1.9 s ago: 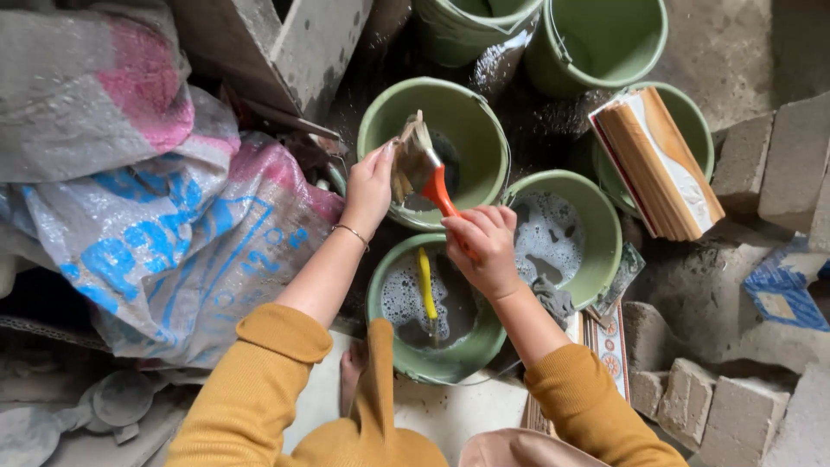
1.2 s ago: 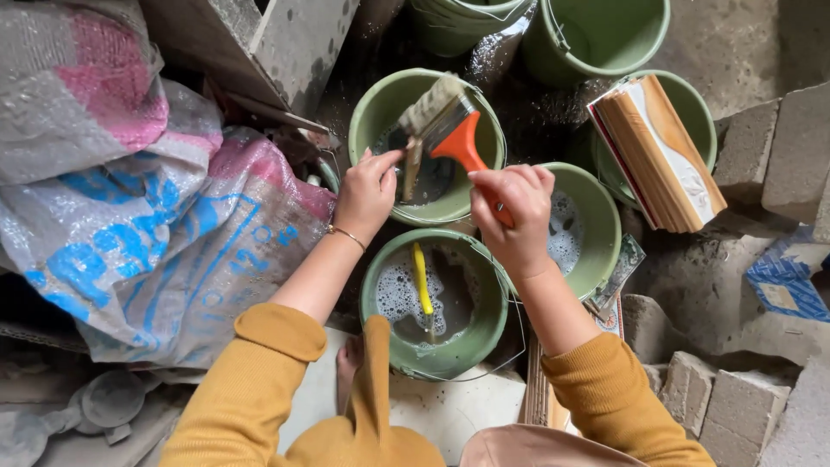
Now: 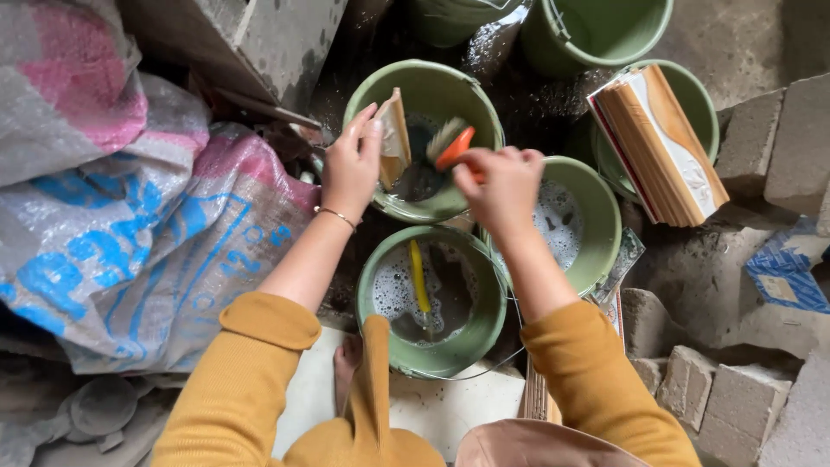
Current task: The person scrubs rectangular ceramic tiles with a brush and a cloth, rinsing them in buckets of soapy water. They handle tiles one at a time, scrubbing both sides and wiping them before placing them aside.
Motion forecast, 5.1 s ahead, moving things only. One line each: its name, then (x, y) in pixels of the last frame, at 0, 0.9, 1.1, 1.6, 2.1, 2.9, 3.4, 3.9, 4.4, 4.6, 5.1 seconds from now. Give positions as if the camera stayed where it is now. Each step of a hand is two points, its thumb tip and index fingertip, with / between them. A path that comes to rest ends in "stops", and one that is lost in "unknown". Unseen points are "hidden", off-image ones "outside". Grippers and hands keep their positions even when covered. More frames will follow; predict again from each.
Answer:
orange-handled paintbrush: (455, 148) (424, 152) (414, 185) (455, 161) (432, 151) (520, 135) (526, 141) (539, 130) (479, 140) (456, 132) (426, 139)
tan and white rectangular ceramic tile: (393, 140) (388, 135) (397, 143) (380, 142) (418, 121) (405, 130) (419, 150) (428, 150) (426, 150) (429, 148) (433, 149)
left hand: (375, 126)/(376, 107) (370, 124)/(382, 123) (384, 135)/(391, 138) (352, 130)/(354, 120) (355, 135)/(358, 124) (333, 146)/(337, 138) (368, 169)/(359, 162) stops
right hand: (457, 165)/(457, 165) (462, 180)/(452, 175) (418, 200)/(419, 194) (477, 176)/(480, 175) (469, 184)/(463, 169) (525, 167)/(533, 152) (551, 162)/(547, 154) (570, 148)/(565, 141) (509, 150)/(503, 141) (486, 139)/(481, 133) (457, 148)/(453, 140)

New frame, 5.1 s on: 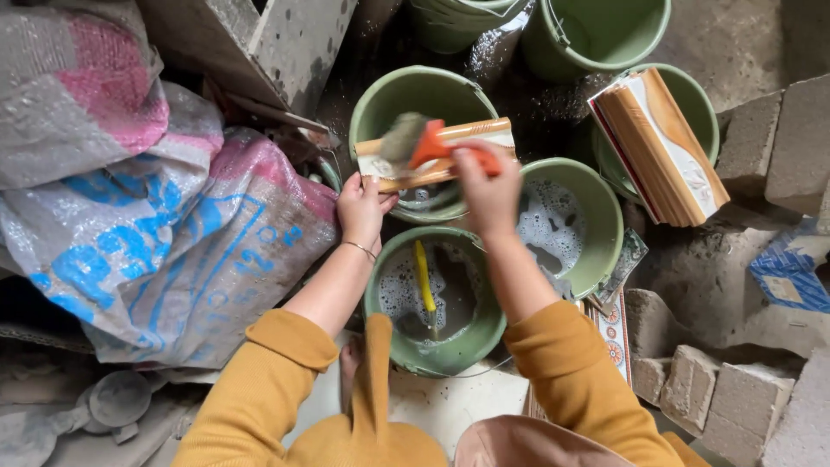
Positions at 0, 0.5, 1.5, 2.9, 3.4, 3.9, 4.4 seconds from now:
orange-handled paintbrush: (429, 145) (544, 177) (435, 197) (517, 137) (525, 151) (465, 158) (415, 184)
tan and white rectangular ceramic tile: (436, 154) (434, 153) (433, 154) (434, 154) (404, 118) (418, 185) (399, 183)
left hand: (374, 174)/(364, 168) (372, 173)/(363, 167) (371, 174)/(362, 168) (373, 173)/(370, 169) (375, 135)/(378, 112) (404, 212)/(414, 213) (402, 223)/(373, 172)
right hand: (460, 153)/(455, 145) (565, 198)/(563, 189) (452, 220)/(448, 213) (543, 137)/(534, 130) (560, 161)/(551, 159) (476, 184)/(476, 168) (427, 196)/(426, 184)

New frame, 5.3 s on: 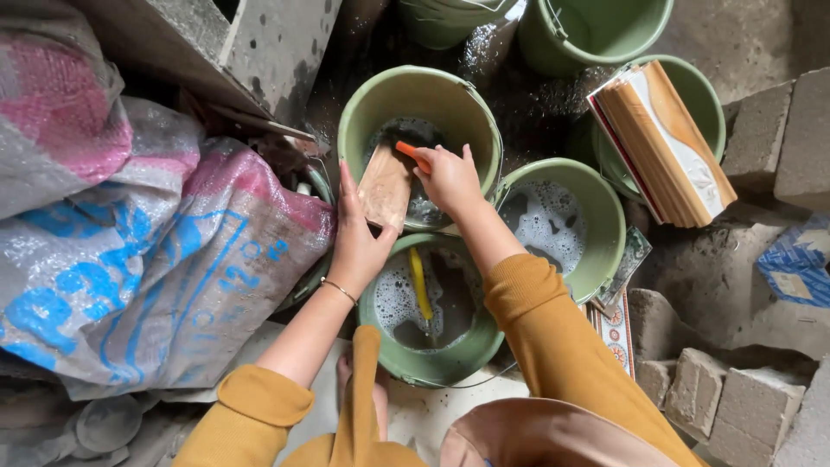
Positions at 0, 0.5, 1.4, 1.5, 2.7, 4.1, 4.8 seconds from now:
orange-handled paintbrush: (410, 152) (384, 159) (420, 160) (441, 158) (500, 160) (501, 108) (432, 172)
tan and white rectangular ceramic tile: (385, 187) (380, 196) (394, 197) (396, 197) (420, 164) (416, 151) (361, 136)
left hand: (389, 226)/(341, 159) (388, 228)/(346, 159) (378, 217)/(327, 178) (379, 220)/(333, 180) (384, 147)/(374, 116) (403, 166)/(399, 132) (341, 151)/(315, 125)
right hand: (415, 171)/(414, 153) (380, 179)/(378, 160) (430, 188)/(426, 168) (451, 188)/(448, 167) (512, 199)/(512, 188) (559, 142)/(551, 136) (486, 180)/(484, 176)

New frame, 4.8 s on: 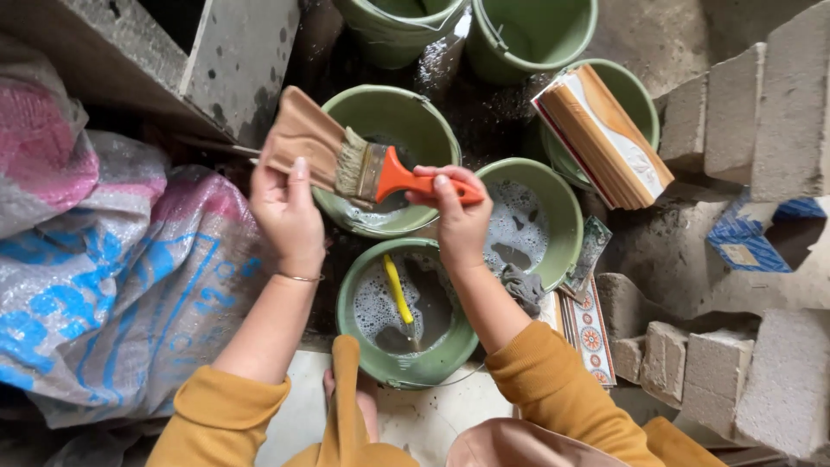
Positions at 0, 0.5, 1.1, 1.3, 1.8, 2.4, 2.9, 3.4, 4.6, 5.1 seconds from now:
orange-handled paintbrush: (394, 179) (397, 188) (424, 178) stops
tan and white rectangular ceramic tile: (318, 147) (319, 154) (408, 245) (433, 291) (408, 298) (407, 297) (386, 264) (413, 233) (438, 297) (454, 311)
gray cloth: (521, 287) (521, 287) (530, 290) (500, 306) (435, 340) (429, 321) (428, 320) (467, 316) (463, 315) (498, 339)
left hand: (299, 162)/(273, 140) (297, 169)/(271, 142) (380, 233)/(377, 184) (416, 258)/(420, 215) (392, 294)/(386, 263) (388, 274)/(385, 269) (386, 294)/(379, 285) (408, 275)/(390, 258) (464, 291)/(451, 274) (475, 293)/(449, 261)
right hand: (438, 176)/(435, 174) (432, 187)/(425, 187) (497, 281)/(505, 271) (502, 264)/(500, 272) (440, 330)/(437, 327) (422, 320)/(417, 310) (414, 312)/(417, 304) (438, 305)/(448, 294) (437, 307)/(436, 277) (463, 312)/(468, 273)

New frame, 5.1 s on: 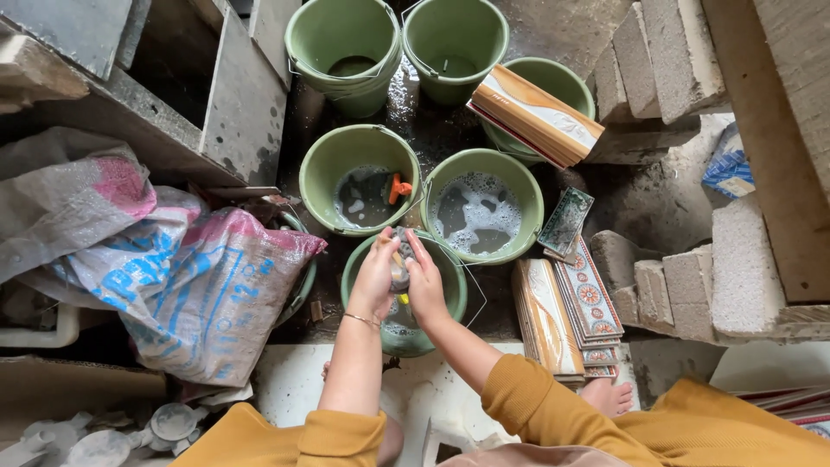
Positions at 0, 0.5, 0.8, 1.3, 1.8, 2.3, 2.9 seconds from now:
tan and white rectangular ceramic tile: (396, 259) (379, 246) (396, 229) (360, 209) (411, 226) (431, 228) (424, 232)
gray cloth: (403, 256) (383, 266) (421, 244) (419, 305) (489, 211) (496, 199) (465, 182)
left hand: (400, 238)/(390, 227) (366, 234)/(353, 219) (370, 223)/(366, 195) (321, 216)/(315, 203) (363, 238)/(369, 232) (379, 246)/(389, 249) (372, 232)/(394, 233)
right hand: (409, 262)/(407, 233) (404, 268)/(382, 249) (438, 245)/(421, 231) (427, 293)/(426, 295) (486, 231)/(478, 227) (489, 206)/(501, 180) (465, 195)/(454, 183)

